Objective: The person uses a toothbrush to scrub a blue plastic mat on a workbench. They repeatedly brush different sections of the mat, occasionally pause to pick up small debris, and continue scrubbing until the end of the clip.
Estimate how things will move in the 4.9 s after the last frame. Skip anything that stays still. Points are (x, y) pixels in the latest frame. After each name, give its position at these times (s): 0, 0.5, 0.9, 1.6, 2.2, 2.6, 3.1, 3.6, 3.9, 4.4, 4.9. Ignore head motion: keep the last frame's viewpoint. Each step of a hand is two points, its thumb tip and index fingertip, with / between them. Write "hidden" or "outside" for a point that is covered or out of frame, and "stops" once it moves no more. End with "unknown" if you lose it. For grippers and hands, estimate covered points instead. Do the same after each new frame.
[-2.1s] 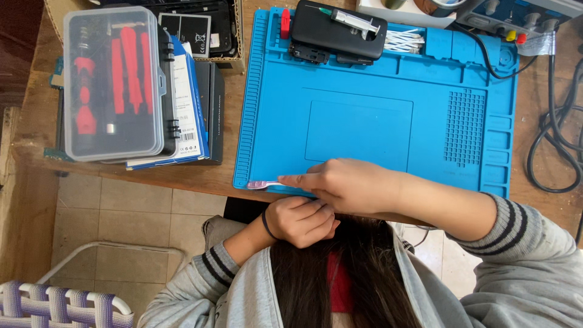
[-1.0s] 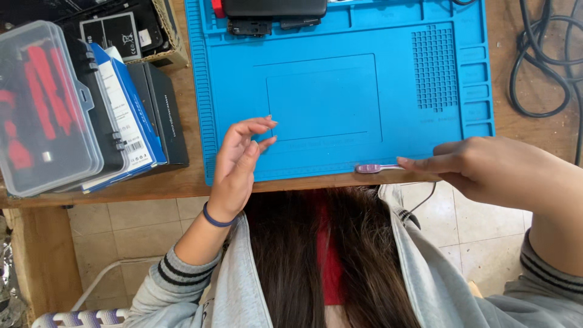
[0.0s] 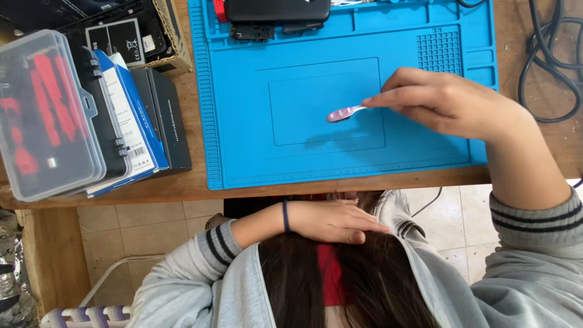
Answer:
pink and white toothbrush: (372, 105) (381, 147) (337, 138) (417, 159) (496, 99) (496, 101) (490, 84) (352, 73) (395, 101) (417, 134) (396, 135)
left hand: (363, 240)/(388, 232) (360, 242)/(386, 222) (363, 240)/(378, 227) (358, 243)/(378, 232) (328, 247)/(358, 223) (340, 249)/(368, 224) (352, 235)/(386, 223) (360, 223)/(342, 223) (362, 221)/(334, 220) (341, 225)/(315, 224) (318, 237)/(295, 235)
right hand: (402, 108)/(366, 104) (396, 135)/(365, 160) (361, 127)/(334, 143) (433, 145)/(415, 168) (475, 143)/(504, 98) (475, 152)/(502, 101) (493, 99)/(493, 73) (367, 68)/(335, 76) (406, 100)/(383, 111) (427, 132)/(400, 146) (413, 139)/(380, 145)

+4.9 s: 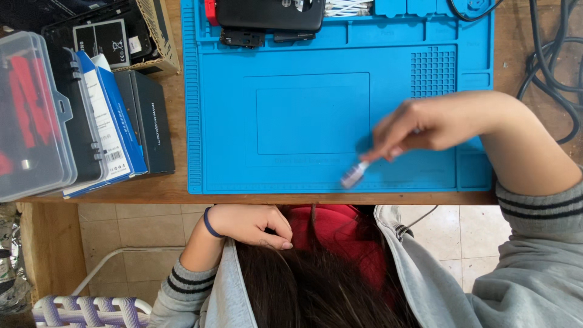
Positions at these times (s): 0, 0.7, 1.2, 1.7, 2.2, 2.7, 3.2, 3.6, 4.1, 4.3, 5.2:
pink and white toothbrush: (375, 155) (385, 178) (381, 169) (383, 144) (388, 145) (397, 208) (422, 201) (408, 185) (413, 185) (400, 143) (418, 187)
left hand: (291, 249)/(269, 245) (294, 246)/(271, 238) (295, 246)/(270, 239) (295, 246)/(272, 238) (298, 243)/(276, 239) (295, 246)/(274, 241) (293, 249)/(270, 241) (293, 250)/(271, 242) (293, 250)/(271, 243) (293, 251)/(271, 244) (290, 243)/(299, 240)
right hand: (393, 160)/(359, 164) (400, 181)/(381, 197) (394, 170)/(367, 181) (397, 147)/(362, 152) (422, 145)/(376, 144) (416, 207)/(384, 219) (428, 201)/(415, 215) (421, 187)/(399, 190) (425, 187)/(398, 191) (410, 154)/(376, 134) (428, 197)/(387, 188)

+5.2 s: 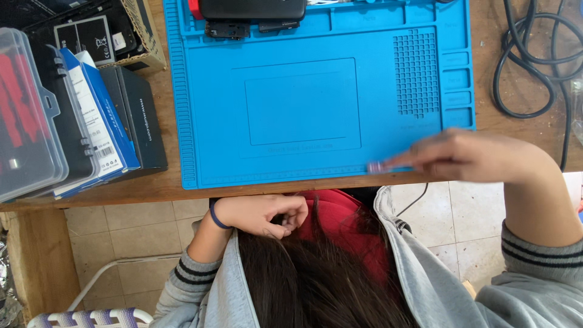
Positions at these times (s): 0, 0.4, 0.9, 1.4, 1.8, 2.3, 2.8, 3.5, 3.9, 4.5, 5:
pink and white toothbrush: (406, 163) (412, 155) (421, 199) (445, 152) (457, 101) (460, 130) (460, 109) (470, 85) (482, 74) (484, 64) (479, 99)
left hand: (287, 231)/(296, 228) (290, 231)/(320, 227) (282, 232)/(310, 228) (279, 227)/(309, 228) (281, 231)/(308, 230) (279, 228)/(307, 230) (278, 227)/(307, 230) (280, 221)/(310, 228) (282, 222)/(314, 225) (370, 185)/(396, 180) (390, 188)/(420, 175)
right hand: (417, 171)/(377, 167) (429, 159)/(389, 157) (434, 203)/(400, 207) (457, 157)/(417, 153) (465, 112)/(439, 90) (472, 141)/(442, 124) (473, 121)/(436, 109) (496, 105)/(444, 68) (492, 88)/(464, 64) (503, 71)/(473, 51) (513, 101)/(464, 94)

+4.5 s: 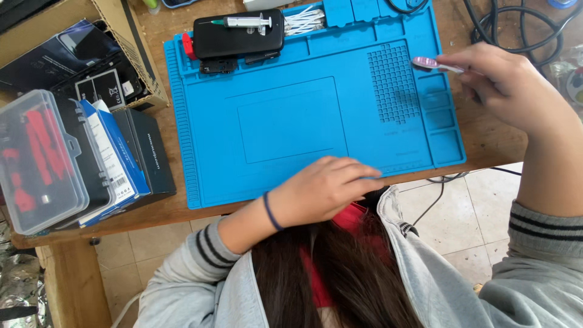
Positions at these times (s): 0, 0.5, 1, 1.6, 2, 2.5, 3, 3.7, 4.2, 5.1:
pink and white toothbrush: (454, 69) (452, 101) (455, 109) (441, 89) (431, 94) (418, 62) (384, 56) (397, 61) (401, 57) (400, 62)
left hand: (358, 191)/(382, 184) (382, 192)/(409, 177) (382, 196)/(408, 178) (384, 195)/(408, 178) (382, 196)/(407, 179) (383, 195)/(408, 180) (385, 196)/(409, 180) (385, 197)/(410, 181) (385, 197)/(410, 181) (393, 222)/(413, 219)
right hand: (473, 73)/(440, 59) (485, 99)/(437, 98) (472, 109)/(419, 117) (456, 90)/(420, 88) (441, 93)/(416, 105) (431, 71)/(387, 64) (411, 59)/(359, 50) (425, 66)/(371, 56) (428, 63)/(376, 51) (414, 68)/(385, 56)

